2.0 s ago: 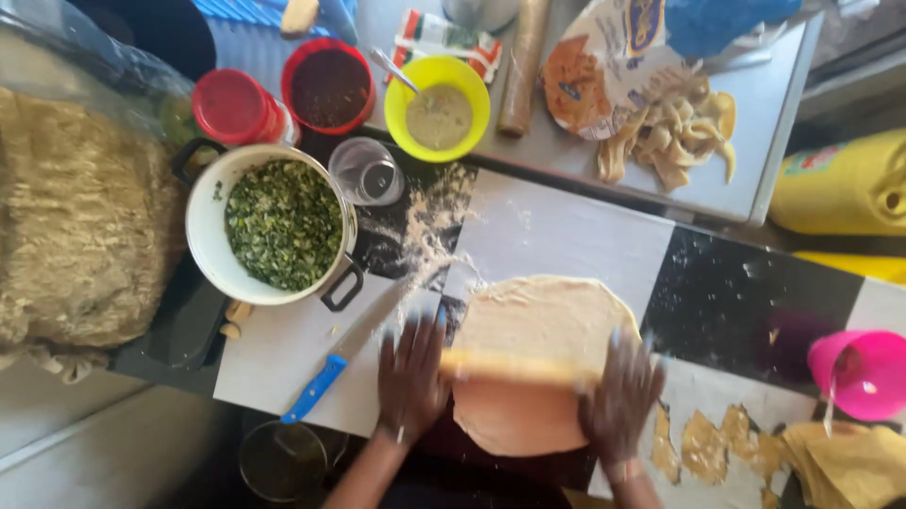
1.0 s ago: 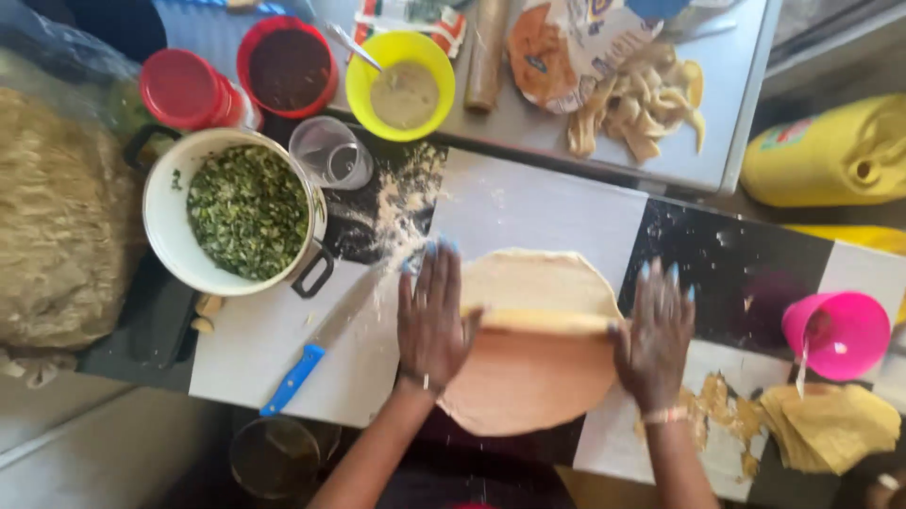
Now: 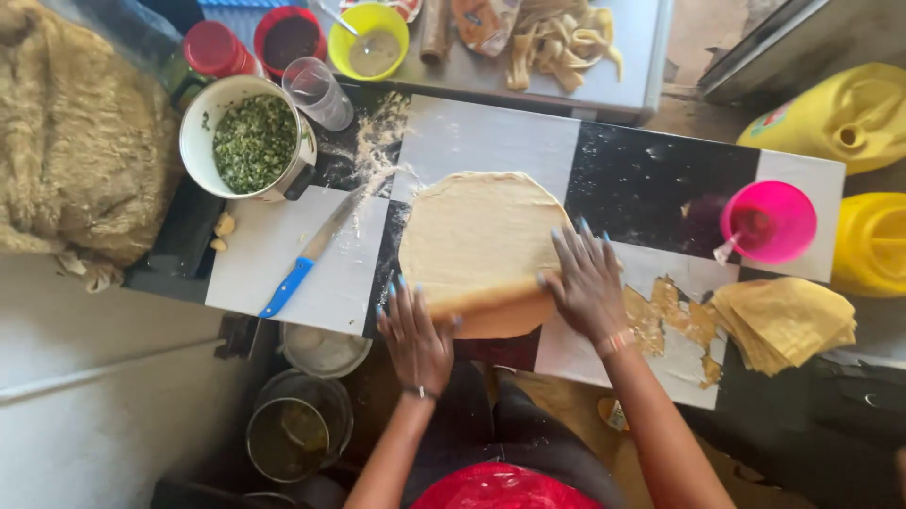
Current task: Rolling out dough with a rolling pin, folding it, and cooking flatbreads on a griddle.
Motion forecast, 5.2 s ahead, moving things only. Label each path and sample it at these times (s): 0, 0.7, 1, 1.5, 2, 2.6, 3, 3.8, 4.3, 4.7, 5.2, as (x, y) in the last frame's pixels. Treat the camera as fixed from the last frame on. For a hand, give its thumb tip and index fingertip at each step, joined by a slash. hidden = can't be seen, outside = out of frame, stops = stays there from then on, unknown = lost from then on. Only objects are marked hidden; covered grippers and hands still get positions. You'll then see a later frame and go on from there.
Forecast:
wooden rolling pin: (491, 298) (495, 318) (492, 338) (518, 286) (499, 277) (544, 260) (529, 293) outside outside outside outside
round sheet of flatbread dough: (484, 254) (494, 270) (490, 268) (496, 258) (491, 254) (550, 246) (543, 274) outside outside outside outside
left hand: (454, 318)/(417, 287) (448, 322)/(415, 287) (432, 367)/(394, 336) (410, 268)/(398, 273) (433, 242)/(413, 254) (557, 268)/(512, 237) (581, 363)/(498, 303) outside outside outside outside
right hand: (535, 279)/(553, 234) (538, 316)/(567, 265) (572, 347)/(577, 321) (531, 371)/(537, 351) (507, 366)/(518, 342) (536, 363)/(551, 372) (549, 447)/(572, 458) outside outside outside outside

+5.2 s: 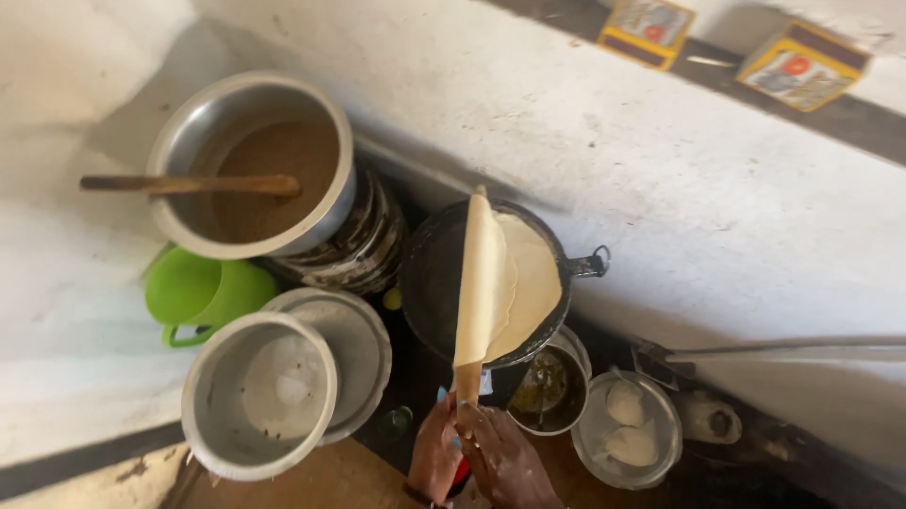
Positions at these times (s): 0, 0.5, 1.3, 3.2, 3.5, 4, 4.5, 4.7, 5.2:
wooden rolling pin: (471, 311) (447, 312) (385, 339) (388, 368) (655, 463) outside hidden hidden hidden
round sheet of flatbread dough: (504, 286) (486, 284) (483, 282) (468, 294) (468, 294) (469, 272) (464, 289) stops
left hand: (450, 400)/(465, 393) (430, 380)/(453, 392) (377, 430)/(409, 444) (321, 486)/(328, 466) (465, 445)/(475, 448) (518, 274)/(495, 223) (470, 276)/(466, 240) (471, 279)/(450, 244) (478, 276)/(466, 238)
right hand: (462, 438)/(459, 413) (485, 268)/(485, 234) (469, 273)/(471, 231) (441, 349)/(445, 317) (559, 486)/(581, 494) outside outside (590, 394)/(590, 360) (489, 283)/(514, 250)

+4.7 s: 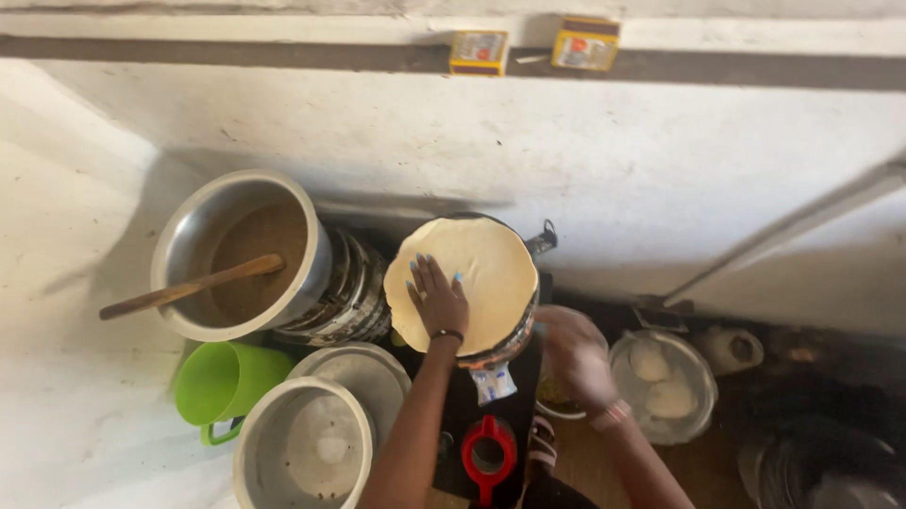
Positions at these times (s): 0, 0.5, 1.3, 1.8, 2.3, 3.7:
left hand: (458, 279)/(430, 255) (461, 273)/(440, 245) (450, 276)/(424, 255) (451, 269)/(438, 239) (452, 271)/(427, 249) (450, 272)/(426, 247)
right hand: (583, 331)/(573, 304) (473, 276)/(484, 242) (458, 265)/(464, 232) (467, 275)/(486, 240) (458, 260)/(461, 228) (457, 259)/(467, 226)

